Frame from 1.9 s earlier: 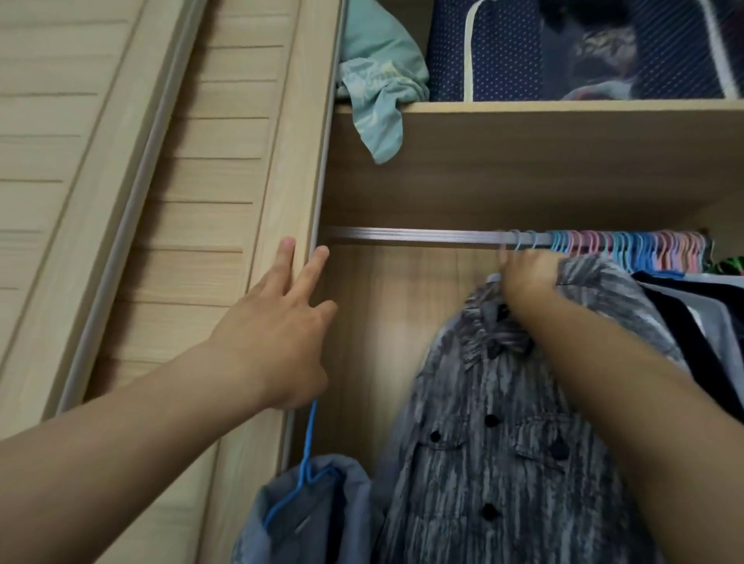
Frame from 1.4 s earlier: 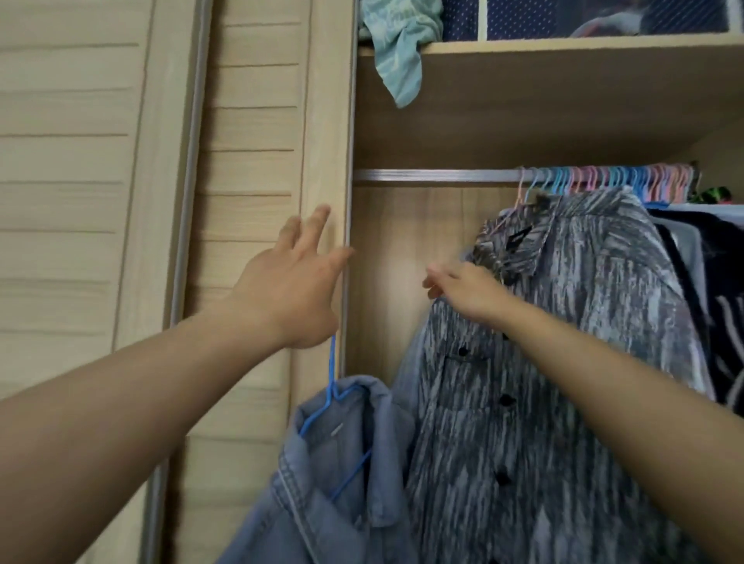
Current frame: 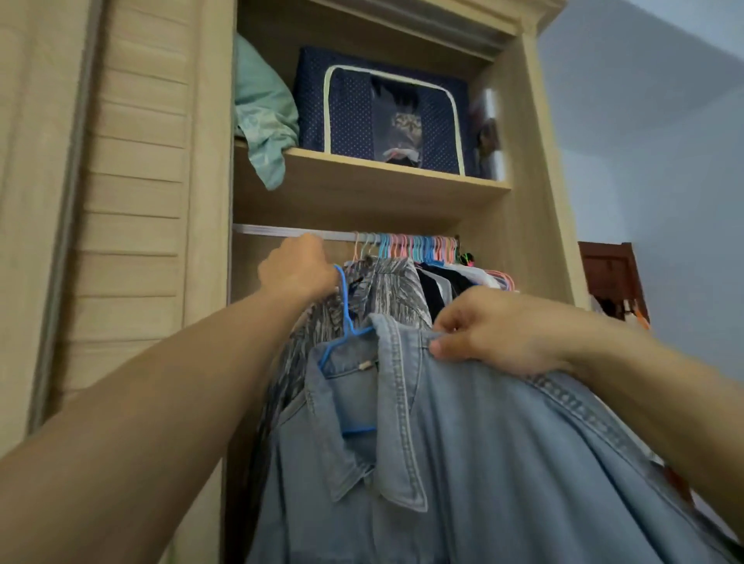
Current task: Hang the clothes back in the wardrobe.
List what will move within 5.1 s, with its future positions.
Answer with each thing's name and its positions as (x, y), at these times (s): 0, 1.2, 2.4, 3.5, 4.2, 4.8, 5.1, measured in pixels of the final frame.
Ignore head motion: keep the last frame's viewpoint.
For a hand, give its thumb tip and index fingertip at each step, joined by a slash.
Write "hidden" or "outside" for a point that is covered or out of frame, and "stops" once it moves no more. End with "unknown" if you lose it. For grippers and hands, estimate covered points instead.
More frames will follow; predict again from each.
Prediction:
denim jacket on blue hanger: (453, 465) (318, 375) (315, 398) stops
left hand: (336, 270)/(326, 263) (229, 284)/(205, 234) (358, 480)/(362, 445) outside unknown
right hand: (431, 352)/(461, 366) (336, 266)/(341, 261) (392, 528)/(379, 489) outside unknown

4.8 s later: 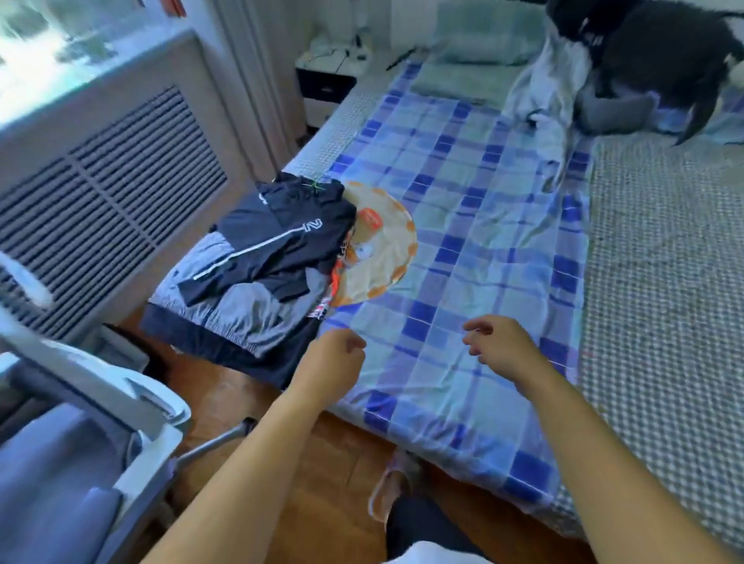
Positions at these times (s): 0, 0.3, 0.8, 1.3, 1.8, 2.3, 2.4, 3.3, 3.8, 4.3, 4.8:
black and grey hooded jacket on green hanger: (262, 262) (262, 262) (262, 262) (278, 257) (228, 245) (210, 247) (212, 216) hidden hidden hidden hidden
red and white patterned jacket: (334, 283) (334, 283) (334, 283) (348, 290) (275, 218) (257, 210) (273, 171) hidden hidden hidden hidden
left hand: (356, 350)/(367, 344) (265, 284)/(277, 287) (264, 237)/(261, 228) (276, 248)/(270, 236) (253, 206)/(252, 203) (247, 202)/(251, 202) (255, 168)/(258, 177) unknown
right hand: (474, 341)/(467, 334) (378, 277)/(370, 276) (343, 244)/(338, 243) (320, 198)/(341, 195) (273, 224)/(276, 212) (259, 228)/(267, 224) (257, 205)/(264, 202) unknown

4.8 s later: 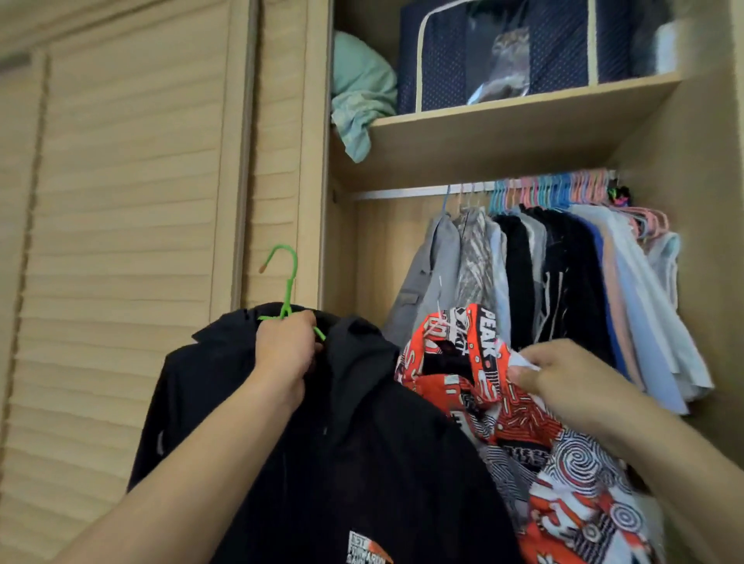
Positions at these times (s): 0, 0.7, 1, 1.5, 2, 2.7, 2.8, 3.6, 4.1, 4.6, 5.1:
black and grey hooded jacket on green hanger: (337, 465) (239, 323) (241, 314) (252, 319) (254, 338) (325, 353) (357, 355) (389, 336) (382, 317) (396, 302) (342, 300)
red and white patterned jacket: (523, 442) (396, 317) (382, 287) (398, 306) (382, 317) (326, 293) stops
left hand: (313, 324)/(320, 325) (308, 275)/(304, 287) (303, 275)/(298, 297) (303, 276)/(293, 296) (283, 287)/(281, 299) (382, 273)/(388, 271) (409, 255)/(422, 251) (311, 275)/(315, 268) (332, 275)/(329, 245) (325, 267)/(316, 229) (324, 265)/(315, 227)
right hand: (508, 374)/(526, 399) (406, 238)/(407, 243) (393, 204)/(400, 202) (409, 234)/(415, 228) (401, 237)/(404, 238) (379, 313)/(384, 297) (446, 315)/(429, 294) (429, 219)/(449, 218) (420, 238)/(426, 239) (407, 222)/(411, 220) (334, 223)/(346, 233)

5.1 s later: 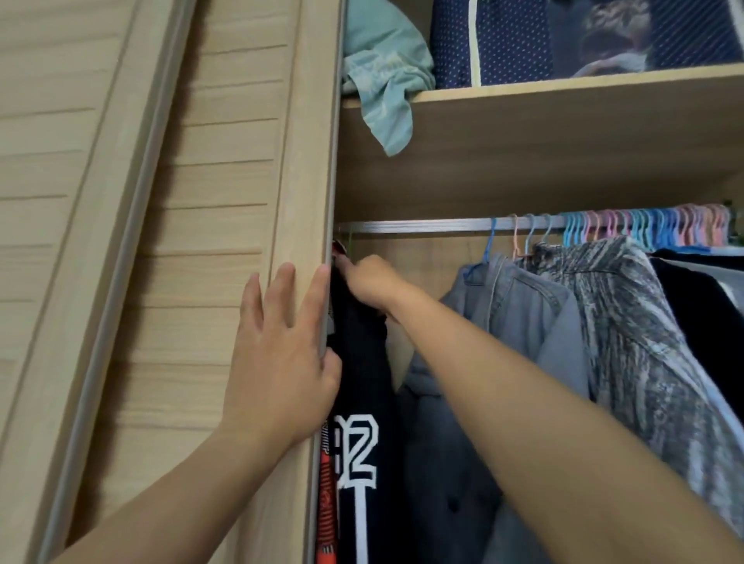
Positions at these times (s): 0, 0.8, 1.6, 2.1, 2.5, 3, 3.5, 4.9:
grey streak-patterned jacket: (645, 372) (645, 372) (645, 372) (443, 462) (423, 470) (481, 319) stops
black and grey hooded jacket on green hanger: (360, 419) (380, 302) stops
light blue plaid shirt: (699, 376) (699, 376) (699, 376) (540, 463) (480, 456) (504, 444) (467, 311) (467, 311)
light grey sweatshirt with black logo: hidden hidden hidden (597, 320) (573, 435) (551, 410) (462, 407) hidden
bunch of black and white tops: hidden hidden (731, 350) (731, 350) (731, 350) (698, 419) (582, 428) (430, 428)
bunch of grey and blue tops: hidden hidden outside outside outside outside (644, 402) (501, 393)
black jacket with white-striped sleeves: hidden hidden hidden outside outside outside outside (631, 426)
left hand: (332, 345)/(318, 263) (333, 354)/(317, 271) (328, 353)/(317, 271) (429, 348)/(416, 272) (433, 345)/(424, 318) (495, 310)/(485, 283) (507, 291)/(503, 275) (440, 298)/(448, 272)
right hand: (338, 262)/(353, 282) (401, 270)/(420, 281) (476, 280)/(488, 285) (467, 283)/(468, 289) (594, 296)/(593, 291) (613, 275)/(620, 270) (689, 270)/(687, 258) (569, 273)/(564, 280)

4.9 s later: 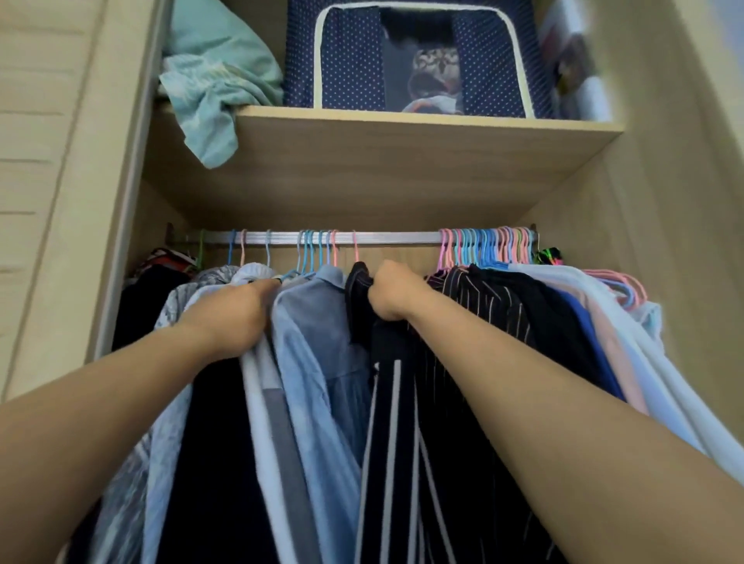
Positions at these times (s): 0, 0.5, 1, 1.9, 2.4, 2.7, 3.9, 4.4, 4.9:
bunch of black and white tops: (221, 454) (248, 481) (268, 505) (276, 328) stops
bunch of grey and blue tops: (308, 407) (319, 417) (327, 450) (306, 307) stops
black jacket with white-striped sleeves: (389, 430) (360, 439) stops
bunch of black pinstriped shirts: (488, 395) (498, 407) (467, 437) (396, 405) (378, 431) (390, 430) (396, 432) stops
bunch of black, blue and pink T-shirts: (610, 355) (610, 355) (610, 355) (507, 407) (439, 423) (439, 423) (476, 415) (540, 395) (540, 395)
bunch of white T-shirts: (668, 372) (668, 372) (668, 372) (668, 372) (602, 395) (598, 409) (585, 419) (608, 405) (608, 405)
slatted wooden sliding wardrobe door: (64, 233) (64, 233) (64, 233) (64, 233) (64, 233) (64, 233) (64, 233) (64, 233) outside
left hand: (261, 315)/(280, 287) (346, 287)/(321, 290) (354, 304)/(343, 277) (397, 292)/(384, 283) (391, 288)/(384, 294) (424, 294)/(417, 281) (355, 303)/(344, 305) (252, 440)/(248, 373) outside
right hand: (383, 288)/(384, 294) (506, 289)/(518, 286) (409, 282)/(411, 252) (440, 281)/(443, 274) (557, 290)/(560, 288) (463, 273)/(471, 280) (495, 286)/(484, 281) (428, 316)/(430, 295) outside

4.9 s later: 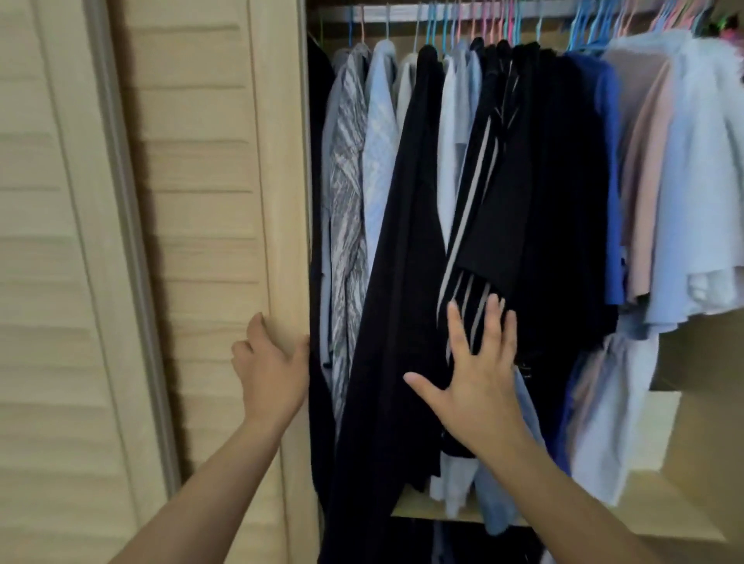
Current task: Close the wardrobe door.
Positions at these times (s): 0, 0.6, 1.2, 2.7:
slatted wooden sliding wardrobe door: (227, 291) (284, 305) (439, 262) (683, 300)
left hand: (304, 339)/(257, 320) (378, 350)/(360, 347) (543, 342)/(519, 345) outside/(743, 359)
right hand: (408, 373)/(459, 302) (439, 352)/(433, 311) (603, 326)/(568, 319) outside

